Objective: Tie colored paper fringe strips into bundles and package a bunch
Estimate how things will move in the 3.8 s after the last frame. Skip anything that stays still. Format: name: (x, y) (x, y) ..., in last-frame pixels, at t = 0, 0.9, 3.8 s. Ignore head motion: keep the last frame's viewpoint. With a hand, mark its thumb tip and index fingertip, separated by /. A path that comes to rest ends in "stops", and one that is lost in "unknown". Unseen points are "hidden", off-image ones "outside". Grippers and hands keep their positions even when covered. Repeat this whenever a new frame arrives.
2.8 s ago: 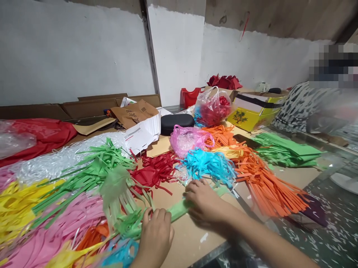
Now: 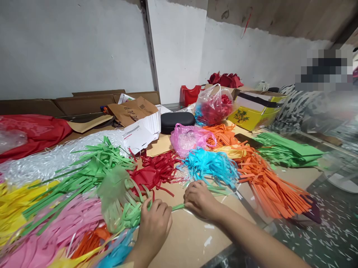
green paper fringe sheet: (177, 208) (177, 208) (161, 249)
left hand: (169, 211)/(172, 212) (164, 210)/(166, 213) (176, 242)/(177, 243)
right hand: (183, 205)/(185, 204) (190, 200)/(189, 201) (182, 245)/(181, 239)

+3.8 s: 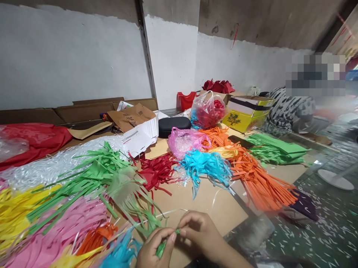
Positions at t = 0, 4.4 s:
thin white tie ribbon: (175, 223) (168, 230)
right hand: (178, 234)/(178, 230) (174, 231)/(174, 238)

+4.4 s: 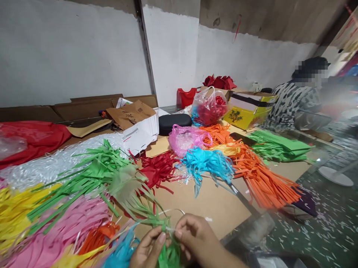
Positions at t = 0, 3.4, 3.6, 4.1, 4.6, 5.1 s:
pale yellow paper fringe sheet: (226, 150) (216, 138) (216, 147) (213, 152) (210, 151) (210, 151)
right hand: (177, 231)/(177, 237) (221, 144)/(218, 144) (207, 168)/(208, 169) (247, 154)/(244, 155) (249, 149)/(249, 150) (242, 150)/(243, 150)

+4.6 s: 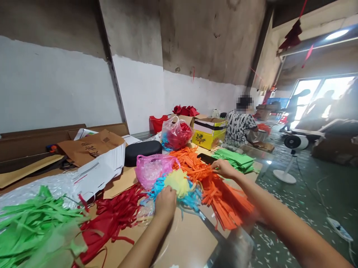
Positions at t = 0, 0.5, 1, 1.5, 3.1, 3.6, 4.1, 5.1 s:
orange paper fringe sheet: (215, 186) (212, 185) (137, 195) (85, 260) outside outside outside outside
left hand: (175, 193)/(175, 190) (205, 178)/(201, 175) (135, 185)/(132, 181) (84, 237)/(92, 229) unknown
right hand: (210, 169)/(211, 171) (202, 174)/(203, 173) (210, 196)/(207, 192) outside outside (190, 217)/(199, 203) outside (153, 253)/(158, 243)

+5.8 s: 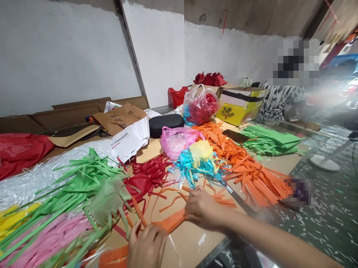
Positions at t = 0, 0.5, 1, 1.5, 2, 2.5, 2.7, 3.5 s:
orange paper fringe sheet: (172, 222) (174, 218) stops
left hand: (161, 231)/(165, 232) (161, 218)/(160, 228) (165, 224)/(168, 220) unknown
right hand: (183, 216)/(187, 217) (186, 208)/(188, 210) (185, 210)/(184, 207) (187, 205)/(190, 206) (185, 209)/(185, 207) (183, 211)/(184, 211) (182, 207)/(182, 207) (187, 204)/(189, 205)

